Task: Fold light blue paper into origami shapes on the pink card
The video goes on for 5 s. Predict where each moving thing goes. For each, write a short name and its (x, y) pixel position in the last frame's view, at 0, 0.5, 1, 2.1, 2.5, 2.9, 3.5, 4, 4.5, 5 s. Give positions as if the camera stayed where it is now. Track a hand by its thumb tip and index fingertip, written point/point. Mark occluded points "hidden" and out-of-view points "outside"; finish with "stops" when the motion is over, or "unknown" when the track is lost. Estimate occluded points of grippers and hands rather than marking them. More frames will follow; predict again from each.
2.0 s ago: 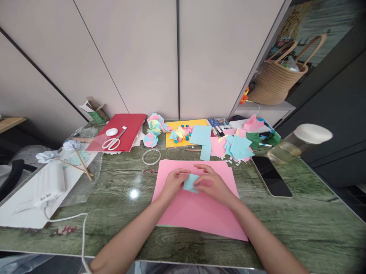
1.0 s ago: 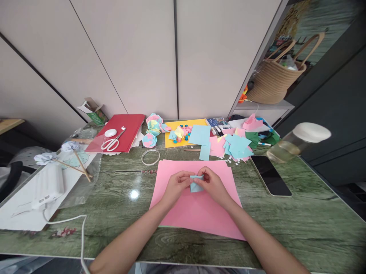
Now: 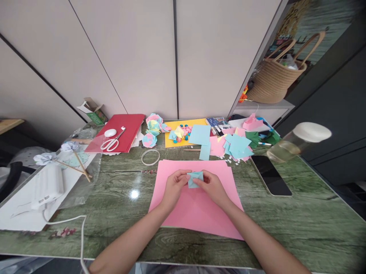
left hand: (190, 176)/(192, 172) (190, 176)/(192, 172) (190, 176)/(192, 172) (190, 176)/(192, 172) (191, 176)/(193, 172) (190, 176)/(194, 174) (195, 180)/(195, 174) (196, 180)/(195, 172) (198, 184)/(197, 172) (196, 182)/(197, 173)
right hand: (194, 179)/(197, 180) (195, 177)/(198, 181) (197, 176)/(200, 181) (201, 172)/(201, 180) (200, 172)/(204, 181) (200, 173)/(203, 180) (202, 172)/(206, 181) (199, 172)/(204, 180) (199, 174)/(201, 180) (198, 175)/(199, 179)

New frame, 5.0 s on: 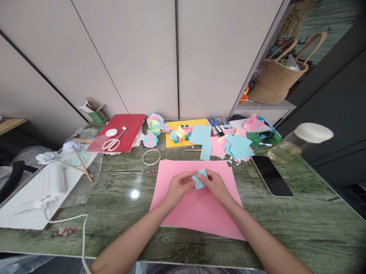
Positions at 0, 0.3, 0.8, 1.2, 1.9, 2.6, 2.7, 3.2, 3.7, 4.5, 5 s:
light blue folded origami paper: (200, 180) (198, 181) (199, 179) (198, 178) (197, 177) (195, 175) (195, 175) (194, 174) (194, 176) (198, 182) (198, 182)
left hand: (197, 182)/(198, 173) (193, 177)/(193, 172) (192, 176)/(192, 174) (191, 175)/(191, 173) (188, 173)/(188, 172) (187, 172)/(186, 171) (187, 172)/(186, 170) (186, 171)/(186, 170) (188, 173)/(188, 171) (194, 179)/(193, 176) (194, 178)/(193, 176)
right hand: (199, 175)/(200, 179) (197, 177)/(201, 182) (196, 180)/(198, 184) (195, 182)/(198, 186) (195, 186)/(196, 186) (195, 186)/(193, 188) (195, 186)/(192, 187) (196, 184)/(193, 186) (202, 172)/(199, 180) (196, 180)/(199, 184) (198, 177)/(205, 183)

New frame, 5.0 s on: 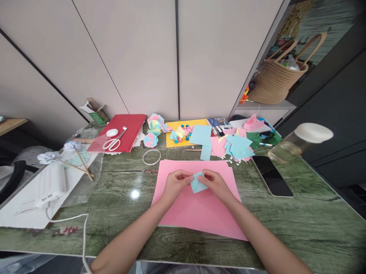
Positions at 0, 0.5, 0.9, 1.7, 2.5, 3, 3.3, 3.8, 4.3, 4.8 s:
right hand: (199, 177)/(206, 183) (205, 170)/(203, 178) (202, 171)/(200, 178) (197, 181)/(196, 177) (196, 183)/(196, 175) (204, 169)/(204, 179) (203, 170)/(209, 180) (199, 176)/(199, 180) (197, 178)/(197, 181) (201, 175)/(199, 166)

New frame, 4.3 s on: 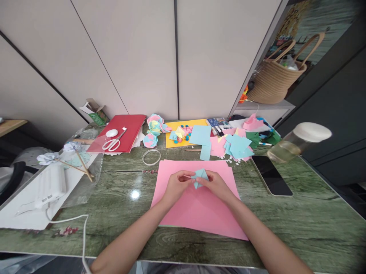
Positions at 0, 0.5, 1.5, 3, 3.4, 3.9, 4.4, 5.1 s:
light blue folded origami paper: (200, 178) (197, 179) (193, 181) (192, 181) (190, 180) (191, 180) stops
left hand: (196, 180)/(195, 175) (192, 178)/(193, 172) (192, 179)/(191, 165) (193, 179)/(193, 172) (193, 178)/(193, 172) (192, 180)/(195, 176) stops
right hand: (197, 178)/(197, 180) (201, 175)/(198, 166) (201, 178)/(199, 175) (199, 177)/(197, 176) (199, 182)/(194, 182) (198, 179)/(199, 180) (197, 178)/(200, 177) (197, 179)/(199, 173)

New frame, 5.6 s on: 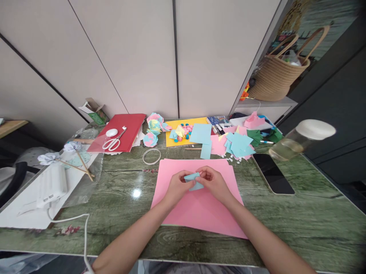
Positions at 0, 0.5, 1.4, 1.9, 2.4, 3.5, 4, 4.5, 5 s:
light blue folded origami paper: (194, 180) (192, 179) (191, 174) (190, 171) (189, 173) (191, 168) (191, 168) (190, 171) (190, 171)
left hand: (197, 181)/(196, 177) (194, 180)/(194, 176) (195, 178)/(192, 173) (192, 176)/(190, 173) (192, 176)/(189, 170) (192, 175)/(190, 171) (193, 176)/(192, 172) (191, 173)/(193, 174) (192, 173)/(193, 174)
right hand: (197, 178)/(197, 173) (198, 177)/(198, 180) (198, 178)/(201, 181) (198, 177)/(199, 181) (198, 178)/(199, 182) (199, 176)/(199, 176) (197, 176)/(199, 181) (197, 180)/(201, 183) (198, 177)/(198, 182)

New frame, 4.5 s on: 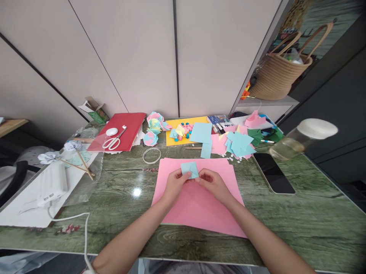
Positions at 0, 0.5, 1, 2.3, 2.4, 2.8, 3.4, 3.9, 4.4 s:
left hand: (191, 172)/(193, 173) (192, 173)/(193, 173) (192, 172)/(194, 174) (194, 177)/(193, 174) (194, 177)/(194, 173) (191, 175)/(190, 174) (193, 173)/(191, 173) (194, 176)/(191, 172) (199, 181)/(195, 176)
right hand: (197, 179)/(201, 182) (198, 176)/(199, 181) (198, 177)/(198, 181) (201, 175)/(199, 174) (202, 176)/(198, 176) (200, 180)/(193, 179) (200, 183)/(192, 180) (205, 180)/(198, 181) (198, 177)/(197, 178)

